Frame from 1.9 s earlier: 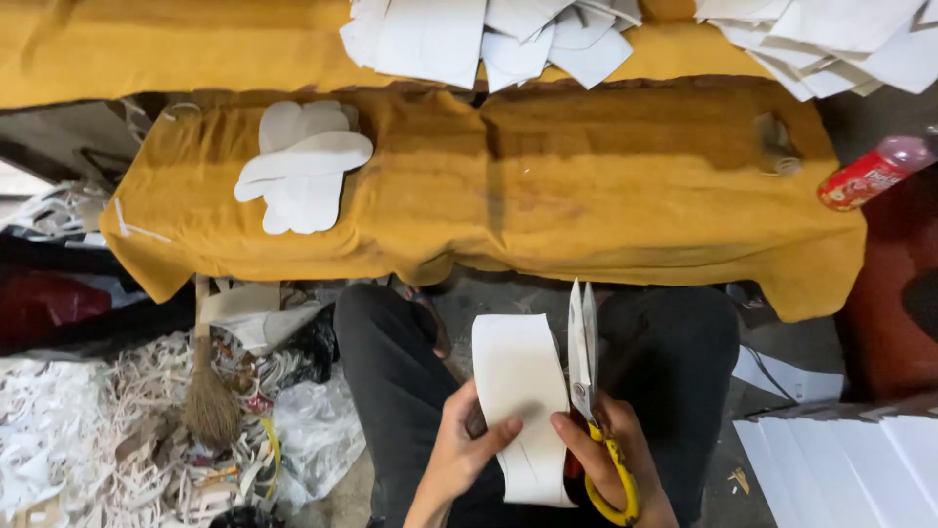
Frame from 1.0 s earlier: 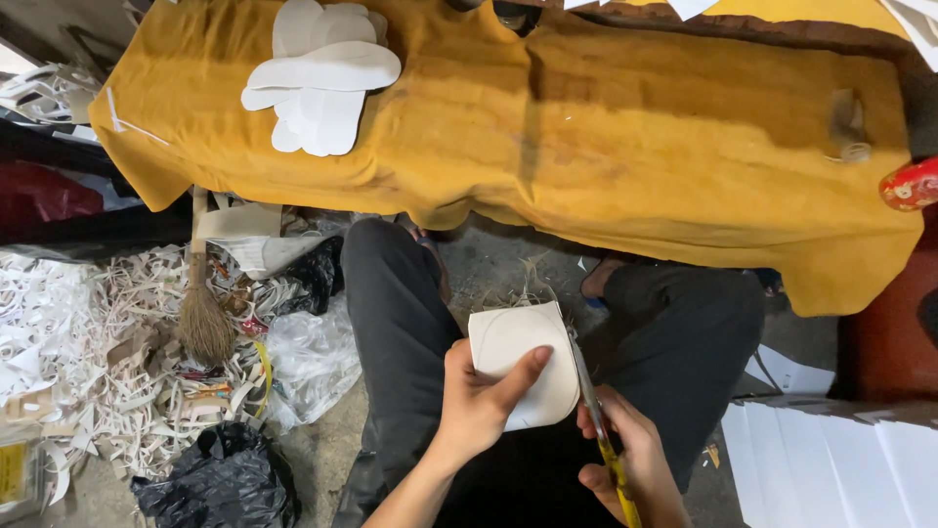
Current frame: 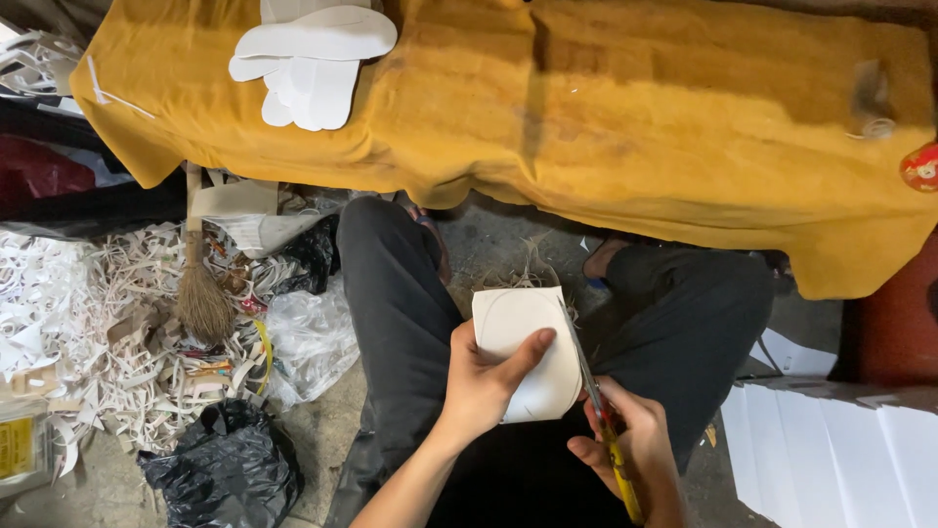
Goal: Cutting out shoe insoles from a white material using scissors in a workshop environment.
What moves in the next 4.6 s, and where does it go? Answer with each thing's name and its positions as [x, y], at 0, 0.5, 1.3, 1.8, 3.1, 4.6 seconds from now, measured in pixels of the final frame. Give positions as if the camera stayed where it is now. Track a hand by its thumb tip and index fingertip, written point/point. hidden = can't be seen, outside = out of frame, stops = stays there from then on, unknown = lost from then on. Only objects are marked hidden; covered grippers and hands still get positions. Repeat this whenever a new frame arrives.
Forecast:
white insole sheet: [528, 352] [541, 366] [541, 375] [532, 379] [516, 387] [494, 312]
yellow-handled scissors: [599, 411] [605, 409] [604, 410] [611, 409] [614, 410] [594, 390]
left hand: [546, 331]/[542, 331] [558, 343]/[537, 371] [564, 346]/[567, 367] [565, 346]/[538, 376] [567, 364]/[540, 377] [571, 310]/[577, 357]
right hand: [572, 441]/[579, 409] [579, 446]/[574, 389] [576, 455]/[576, 388] [577, 458]/[590, 404] [574, 449]/[594, 399] [572, 413]/[560, 353]

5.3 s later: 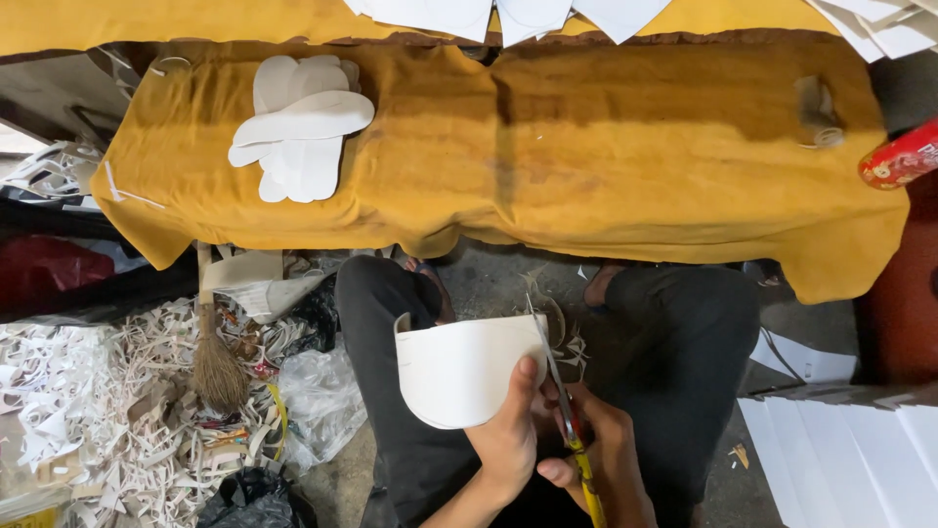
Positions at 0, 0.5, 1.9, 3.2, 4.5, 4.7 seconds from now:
white insole sheet: [469, 370] [463, 364] [454, 334] [479, 331] [488, 337] [493, 342]
yellow-handled scissors: [569, 422] [578, 418] [582, 430] [590, 427] [594, 436] [594, 436]
left hand: [525, 361]/[502, 346] [536, 363]/[537, 393] [515, 353]/[511, 365] [541, 370]/[542, 383] [548, 380]/[553, 395] [550, 379]/[553, 392]
right hand: [543, 461]/[535, 392] [558, 465]/[554, 418] [561, 482]/[559, 427] [565, 469]/[572, 427] [580, 477]/[567, 437] [582, 479]/[567, 437]

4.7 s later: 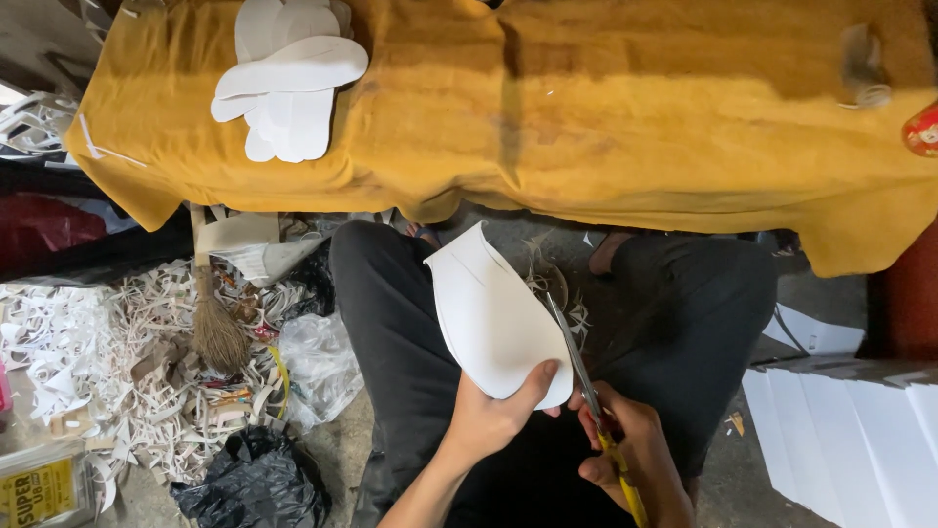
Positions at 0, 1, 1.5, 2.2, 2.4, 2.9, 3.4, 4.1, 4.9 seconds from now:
white insole sheet: [495, 320] [497, 324] [499, 325] [553, 368] [529, 343] [519, 326] [503, 324] [505, 331] [512, 353]
yellow-handled scissors: [598, 417] [598, 415] [598, 418] [618, 412] [595, 414] [596, 433] [596, 438] [592, 431] [581, 429]
left hand: [556, 362]/[558, 375] [558, 370]/[563, 371] [559, 372]/[564, 373] [548, 424]/[545, 348] [544, 359]/[530, 311] [536, 359]/[510, 323] [526, 355]/[476, 356] [525, 344]/[486, 320] [532, 348]/[495, 312]
right hand: [585, 463]/[570, 415] [585, 457]/[569, 419] [577, 455]/[571, 417] [580, 406]/[590, 403] [559, 413]/[550, 403] [601, 473]/[578, 451] [590, 479]/[586, 456] [590, 477]/[582, 455] [574, 462]/[575, 457]

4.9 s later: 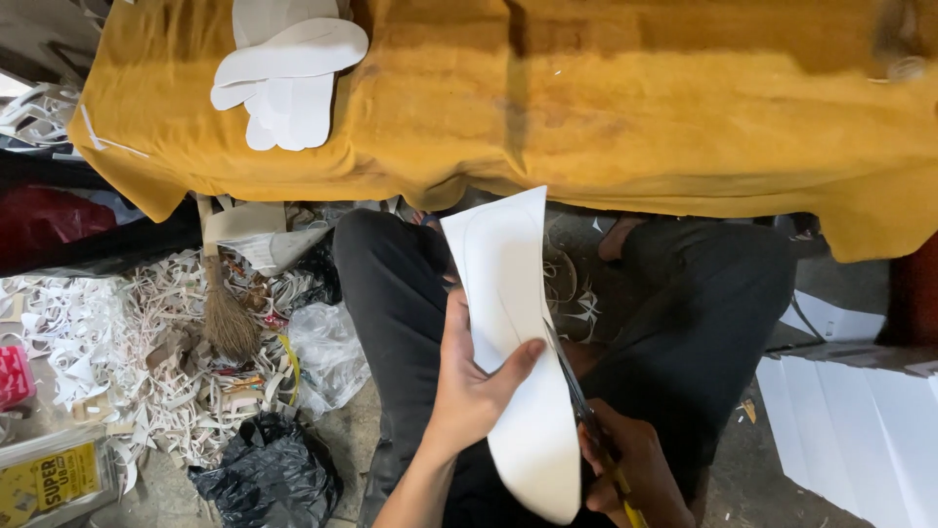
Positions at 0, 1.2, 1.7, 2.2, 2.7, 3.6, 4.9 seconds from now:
white insole sheet: [516, 345] [533, 352] [537, 352] [544, 359] [550, 373] [541, 374] [540, 398]
yellow-handled scissors: [588, 419] [590, 417] [592, 414] [592, 403] [586, 383] [583, 387] [599, 411]
left hand: [536, 340]/[499, 303] [556, 361]/[522, 296] [559, 357]/[521, 295] [565, 366]/[535, 312] [557, 339]/[523, 383] [541, 316]/[511, 368] [555, 341]/[534, 381]
right hand: [581, 452]/[582, 447] [581, 407]/[563, 422] [577, 418]/[566, 419] [582, 418]/[571, 416] [578, 425]/[575, 431] [582, 422]/[588, 441] [588, 457]/[595, 429]

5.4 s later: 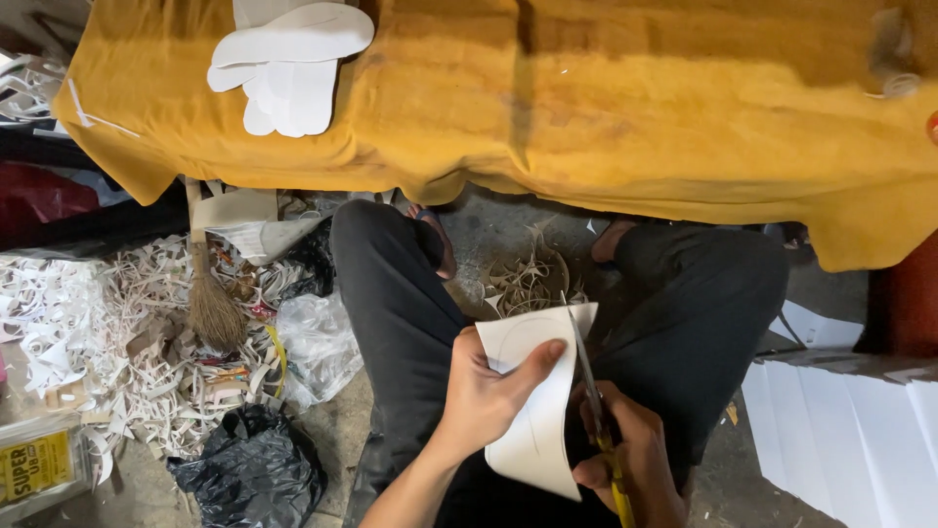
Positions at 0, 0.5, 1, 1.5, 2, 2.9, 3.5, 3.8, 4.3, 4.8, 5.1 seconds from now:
white insole sheet: [536, 403] [531, 411] [525, 413] [513, 415] [499, 414] [495, 413] [510, 342] [484, 364] [484, 358] [492, 358] [493, 360]
yellow-handled scissors: [598, 414] [607, 413] [614, 413] [612, 414] [617, 409] [617, 414] [597, 412] [595, 415] [585, 409] [584, 403] [595, 402]
left hand: [558, 341]/[511, 380] [568, 352]/[519, 389] [581, 355]/[506, 380] [572, 357]/[509, 384] [568, 369]/[505, 375] [555, 376]/[541, 377] [556, 359]/[566, 385] [570, 339]/[572, 391] [544, 327]/[547, 344] [542, 329]/[549, 365] [568, 339]/[571, 384]
right hand: [576, 463]/[574, 413] [582, 466]/[587, 415] [599, 471]/[584, 395] [596, 471]/[586, 408] [591, 470]/[601, 411] [596, 467]/[593, 405] [590, 462]/[560, 397] [587, 464]/[549, 362] [574, 467]/[551, 402] [580, 464]/[553, 403] [590, 463]/[561, 394]

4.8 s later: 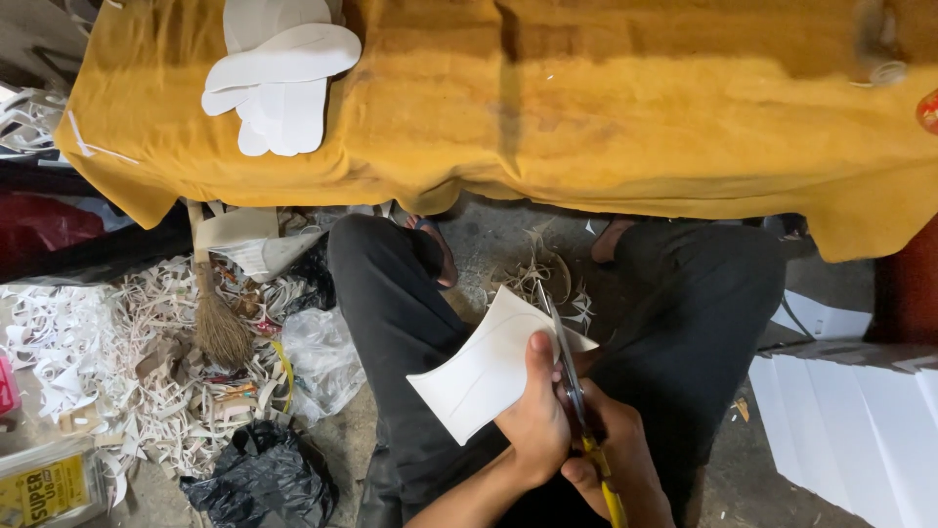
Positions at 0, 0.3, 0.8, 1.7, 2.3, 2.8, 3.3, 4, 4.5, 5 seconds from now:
white insole sheet: [487, 367] [486, 369] [486, 360] [487, 357] [475, 350] [472, 331] [470, 321] [485, 309] [506, 307] [458, 280]
yellow-handled scissors: [579, 408] [591, 406] [596, 416] [590, 413] [606, 414] [608, 420] [613, 416] [613, 416] [612, 419] [604, 423]
left hand: [535, 335]/[544, 370] [559, 344]/[565, 389] [557, 346]/[559, 392] [547, 343]/[555, 378] [564, 359]/[560, 399] [556, 353]/[549, 396] [562, 356]/[542, 398] [555, 367]/[555, 362] [568, 371]/[564, 347] [529, 343]/[522, 351]
right hand: [574, 470]/[550, 409] [585, 468]/[558, 398] [586, 478]/[575, 423] [578, 473]/[565, 414] [585, 473]/[582, 416] [589, 481]/[584, 415] [593, 478]/[589, 415] [602, 480]/[592, 423] [601, 481]/[592, 428] [597, 484]/[579, 419]

